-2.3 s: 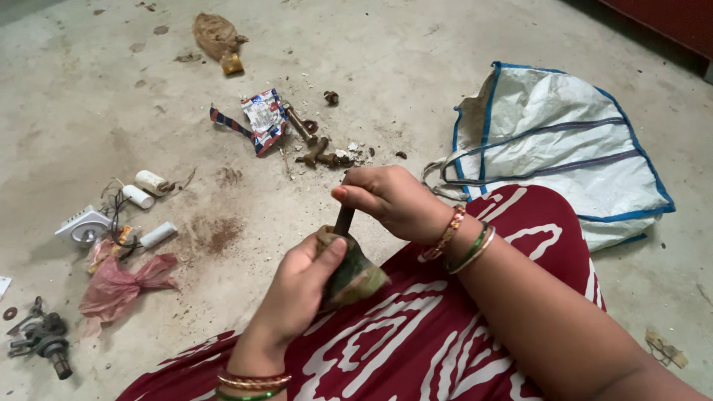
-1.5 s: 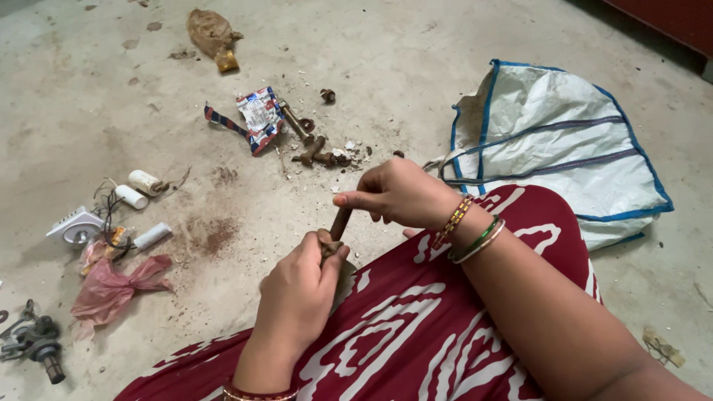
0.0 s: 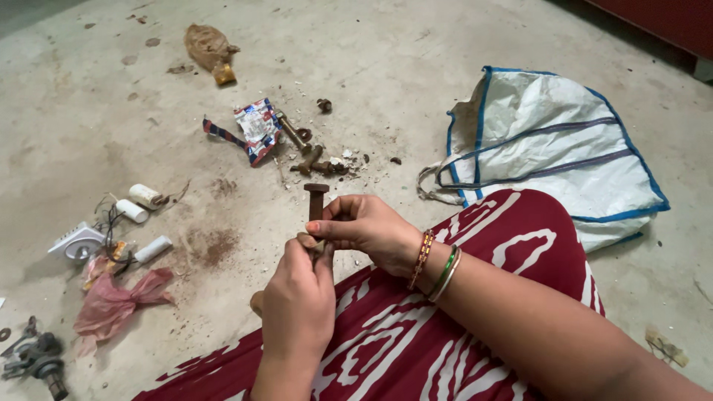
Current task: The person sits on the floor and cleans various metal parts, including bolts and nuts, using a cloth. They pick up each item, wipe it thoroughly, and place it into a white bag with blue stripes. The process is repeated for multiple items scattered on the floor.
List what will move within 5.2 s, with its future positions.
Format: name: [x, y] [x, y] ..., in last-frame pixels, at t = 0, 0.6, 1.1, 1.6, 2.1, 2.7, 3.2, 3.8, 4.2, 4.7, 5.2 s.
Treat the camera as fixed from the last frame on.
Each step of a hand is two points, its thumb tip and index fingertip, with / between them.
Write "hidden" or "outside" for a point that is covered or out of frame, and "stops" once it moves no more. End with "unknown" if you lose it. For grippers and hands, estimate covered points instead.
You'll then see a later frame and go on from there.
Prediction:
stained green-brown cloth: [309, 245] [339, 281] [313, 233] [278, 247] [263, 248] [261, 242] [246, 247] [262, 250] [308, 255] [249, 295] [329, 292]
long rusty bolt: [316, 209] [331, 199] [304, 210] [307, 251] [298, 258] [299, 258] [280, 264] [209, 234] [256, 223] [347, 225] [340, 229]
left hand: [326, 250]/[313, 252] [307, 236]/[338, 243] [278, 259]/[297, 221] [245, 233]/[265, 226] [223, 234]/[240, 231] [215, 239]/[244, 225] [200, 244]/[234, 235] [220, 243]/[267, 232] [286, 238]/[303, 235] [321, 252]/[317, 251] [317, 244]/[334, 271]
right hand: [316, 226]/[319, 226] [343, 186]/[317, 183] [309, 248]/[299, 197] [302, 270]/[288, 222] [296, 267]/[290, 251] [305, 242]/[301, 265] [288, 287]/[294, 259] [313, 238]/[318, 280] [316, 251]/[314, 274] [328, 198]/[352, 217] [344, 216]/[328, 201]

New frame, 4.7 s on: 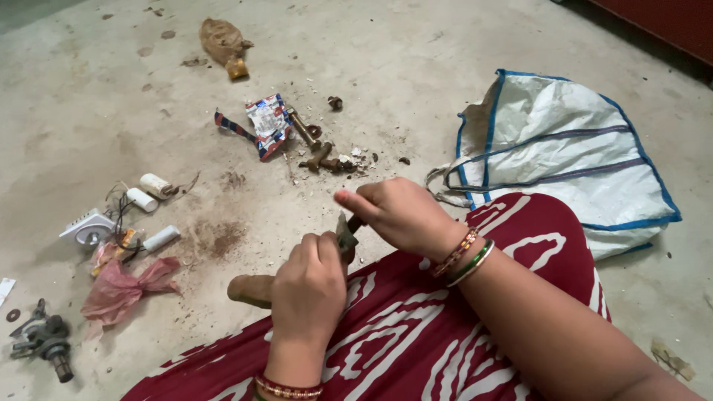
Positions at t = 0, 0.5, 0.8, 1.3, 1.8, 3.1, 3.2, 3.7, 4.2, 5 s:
stained green-brown cloth: [256, 290] [335, 290] [343, 263] [345, 265] [346, 263] [357, 259] [369, 239] [400, 232] [410, 218] [562, 175]
long rusty bolt: [355, 223] [348, 227] [351, 222] [355, 225] [355, 224] [371, 208] [376, 182] [399, 194] [407, 176] hidden
white bag with blue stripes: [563, 156] [563, 156] [563, 156] [563, 156] [563, 156] [563, 156] [563, 156] [561, 165] [554, 161] [621, 134]
left hand: [328, 249]/[324, 248] [325, 241]/[341, 269] [333, 257]/[325, 267] [339, 251]/[339, 264] [340, 251]/[335, 267] [345, 226]/[362, 238] [351, 206]/[369, 222] [387, 209]/[393, 228] [396, 194]/[406, 204] [570, 146]/[565, 148]
right hand: [338, 196]/[361, 216] [354, 214]/[338, 199] [351, 189]/[362, 212] [369, 220]/[355, 202] [359, 208]/[359, 214] [423, 181]/[406, 147] [444, 146]/[442, 117] [424, 161]/[455, 145] [446, 116]/[449, 118] outside

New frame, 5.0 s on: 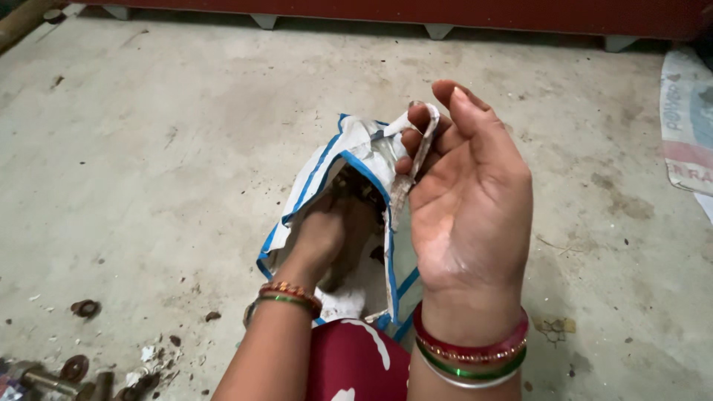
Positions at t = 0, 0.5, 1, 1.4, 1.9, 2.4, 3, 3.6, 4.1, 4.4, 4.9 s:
stained green-brown cloth: [354, 228] [302, 273] outside outside outside outside outside outside outside outside outside
long brass-coloured bolt with nut: [50, 384] [50, 384] [50, 384] [50, 384] [54, 373] [92, 377] outside outside outside outside outside
white bag with blue stripes: [345, 217] [338, 223] [342, 232] stops
left hand: [340, 201]/[341, 196] [276, 258]/[292, 250] outside outside outside outside outside outside outside outside outside
right hand: [474, 101]/[442, 88] [371, 123]/[382, 128] [36, 397]/[83, 320] outside/[98, 387] outside/[89, 397] [98, 398]/[117, 371] outside outside outside outside outside

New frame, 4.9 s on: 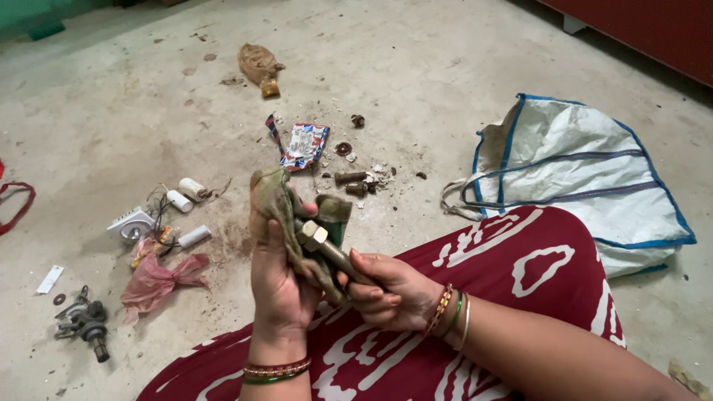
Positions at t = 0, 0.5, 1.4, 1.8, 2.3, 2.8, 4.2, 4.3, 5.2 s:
stained green-brown cloth: [292, 228] [285, 231] [323, 247] [312, 228] [321, 241] [295, 243] [270, 254] [282, 252] [370, 257]
long brass-coloured bolt with nut: [336, 255] [347, 210] [332, 216] [348, 212] [304, 223] [314, 233] [285, 236] [291, 236] [397, 236]
left hand: [268, 225]/[290, 200] [245, 239]/[272, 209] [282, 221]/[330, 225] [319, 237]/[329, 264] [337, 238]/[349, 229] [307, 244]/[323, 237] [277, 244]/[309, 231] [295, 242]/[310, 228] [372, 255]/[388, 272]
right hand: [356, 251]/[345, 277] [361, 234]/[359, 224] [354, 243]/[343, 233] [355, 237]/[359, 217] [344, 269]/[338, 242] [337, 257]/[343, 246] [347, 235]/[351, 298] [349, 236]/[360, 290] [405, 164]/[405, 193]

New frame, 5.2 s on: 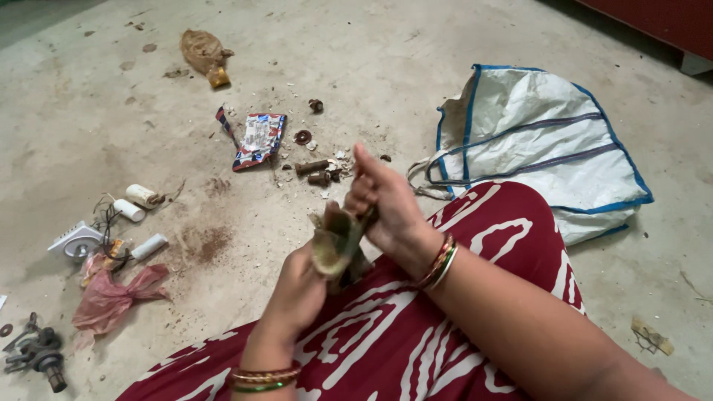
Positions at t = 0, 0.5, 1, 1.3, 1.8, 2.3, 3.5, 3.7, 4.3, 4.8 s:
stained green-brown cloth: [336, 245] [356, 245] [320, 245] [345, 246] [334, 259] [333, 245] [335, 242] [329, 240] [311, 248] [319, 253]
long brass-coloured bolt with nut: [363, 221] [375, 196] [333, 191] [352, 192] [348, 195] [366, 202] [351, 199] [344, 201] [324, 200] [342, 206]
white bag with blue stripes: [540, 145] [540, 145] [540, 145] [540, 145] [540, 145] [540, 145] [540, 145] [540, 145] [540, 145] [559, 141]
left hand: [337, 243]/[357, 258] [349, 251]/[351, 243] [315, 248]/[326, 234] [338, 248]/[336, 248] [328, 252]/[349, 239] [321, 247]/[335, 247] [330, 248]/[318, 230] [324, 246]/[310, 230] [301, 243]/[292, 238] [306, 251]/[297, 243]
right hand: [361, 145]/[365, 176] [390, 130]/[387, 150] [351, 163]/[348, 144] [350, 166]/[344, 149] [356, 165]/[341, 143] [360, 163]/[359, 174] [357, 166]/[339, 180] [360, 165]/[341, 177] [377, 148]/[403, 145] [413, 124]/[435, 120]

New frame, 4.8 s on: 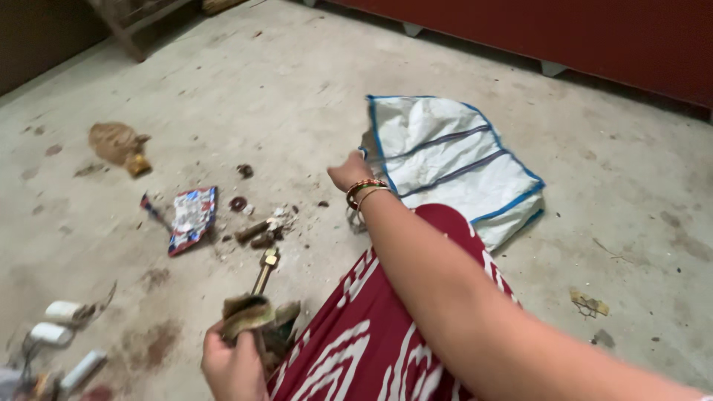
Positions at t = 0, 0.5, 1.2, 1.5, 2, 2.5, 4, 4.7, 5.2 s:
stained green-brown cloth: [262, 321] [342, 226] [442, 151] [462, 168] [455, 176] [288, 233] [176, 310] [258, 294] [189, 334]
long brass-coloured bolt with nut: [264, 275] [384, 167] hidden hidden hidden [445, 152] hidden hidden hidden
medium rusty bolt: [252, 232] [252, 232] [252, 232] [252, 232] [252, 232] hidden [238, 247] [277, 317] [258, 268]
white bag with blue stripes: [448, 165] [448, 153] [469, 115] [461, 117] [452, 126] [450, 147] [429, 184] stops
left hand: [248, 323]/[236, 317] [332, 225]/[331, 211] [436, 142]/[436, 130] [451, 162]/[459, 151] [450, 171]/[456, 164] [260, 215]/[274, 205] [132, 317]/[154, 286] [240, 304]/[269, 291] [142, 328]/[166, 298]
right hand: [329, 170]/[350, 160] [521, 49]/[552, 49] [551, 30]/[535, 26] [547, 34]/[532, 30] [527, 39]/[516, 39] [507, 54]/[560, 44] [242, 252]/[240, 248] [275, 328]/[281, 322] [252, 291]/[247, 280]

